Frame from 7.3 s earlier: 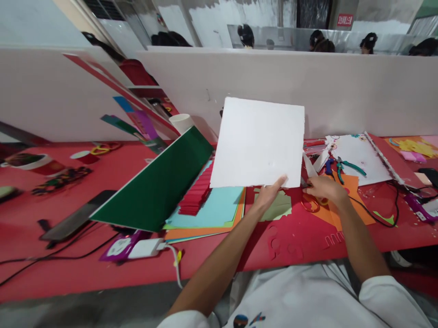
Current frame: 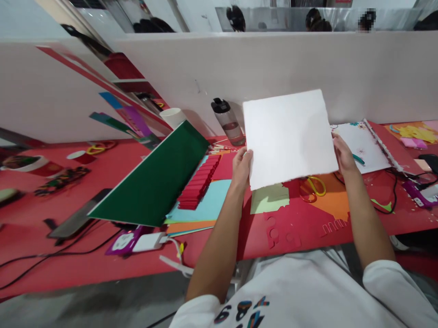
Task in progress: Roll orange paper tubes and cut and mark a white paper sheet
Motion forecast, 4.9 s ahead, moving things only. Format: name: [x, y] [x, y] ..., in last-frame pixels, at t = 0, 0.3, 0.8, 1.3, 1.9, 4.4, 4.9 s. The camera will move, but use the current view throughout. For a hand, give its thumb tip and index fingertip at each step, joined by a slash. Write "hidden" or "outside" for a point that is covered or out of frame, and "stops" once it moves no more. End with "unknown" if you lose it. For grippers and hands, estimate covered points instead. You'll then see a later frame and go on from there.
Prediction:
white foam sheet: [289, 138] [271, 115] [349, 95] [348, 100] [348, 105] [335, 148] [332, 145]
orange paper tube: hidden hidden [274, 172] [274, 172] [274, 172] [275, 155] [266, 162]
orange paper tube: hidden hidden [275, 161] [278, 160] [276, 160] [262, 155] [262, 155]
left hand: [253, 149]/[251, 152] [256, 148]/[252, 148] [270, 168]/[268, 162] [277, 162]/[279, 156] [276, 164]/[276, 162] [282, 149]/[278, 157] [275, 149]/[277, 151]
right hand: [333, 138]/[328, 135] [329, 145]/[321, 137] [373, 132]/[369, 134] unknown

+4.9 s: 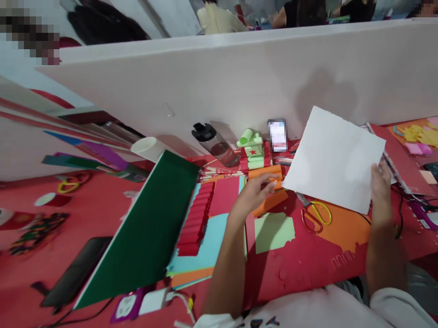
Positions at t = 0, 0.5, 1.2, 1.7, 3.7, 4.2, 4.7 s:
white foam sheet: [335, 160] [330, 164] [331, 168] [325, 170] [304, 205] [318, 210] [279, 213]
light green pen: hidden hidden hidden hidden hidden [270, 197] [226, 196]
left hand: [276, 182]/[278, 180] [281, 192]/[281, 196] [269, 220]/[274, 219] [275, 198]/[277, 192] [268, 190]/[267, 188] [263, 206]/[268, 203] [227, 200]/[224, 199]
right hand: [370, 165]/[372, 162] [367, 164]/[368, 161] [365, 166]/[368, 163] [358, 165]/[361, 161] [320, 169]/[315, 167] [319, 169]/[313, 168] [279, 172]/[275, 172]

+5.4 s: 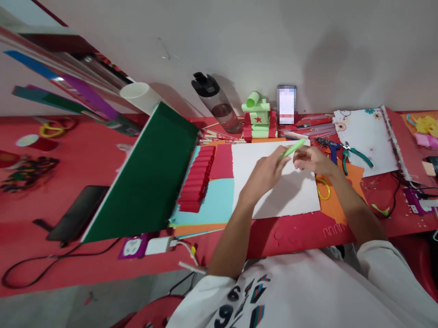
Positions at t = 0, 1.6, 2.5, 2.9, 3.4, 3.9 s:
white foam sheet: [276, 179] [335, 175] [333, 171] stops
light green pen: [294, 148] [382, 157] [384, 159] [380, 158] [381, 158] [384, 160]
orange paper tube: hidden [256, 162] [240, 170] stops
orange paper tube: [266, 159] [266, 159] [272, 160] [262, 155] [241, 160] [236, 161]
left hand: [286, 158]/[288, 156] [249, 173]/[249, 165] [266, 162]/[270, 157] [259, 156]/[260, 153] [246, 157]/[247, 150] [269, 153]/[275, 151]
right hand: [293, 165]/[287, 156] [367, 158]/[371, 152] [370, 159]/[376, 154] [364, 158]/[372, 153] [367, 159]/[374, 153] [369, 160]/[376, 155]

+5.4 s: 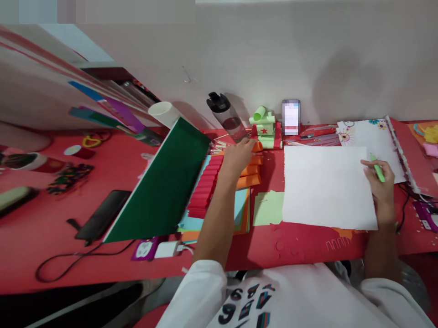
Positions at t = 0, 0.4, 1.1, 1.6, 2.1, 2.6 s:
white foam sheet: [328, 186] [307, 189] [293, 187] stops
light green pen: [378, 170] [348, 170] [326, 167] [339, 164] [346, 166] [348, 197]
orange paper tube: [248, 148] [237, 155] stops
left hand: [253, 152]/[255, 142] [249, 172]/[248, 160] [277, 203]/[283, 194] [281, 206]/[287, 199] [300, 205]/[308, 199] [316, 202]/[315, 201]
right hand: [363, 170]/[368, 166] [339, 169]/[339, 165] [321, 169]/[319, 162] [334, 166]/[334, 158] [338, 165]/[334, 168] [332, 197]/[335, 200]

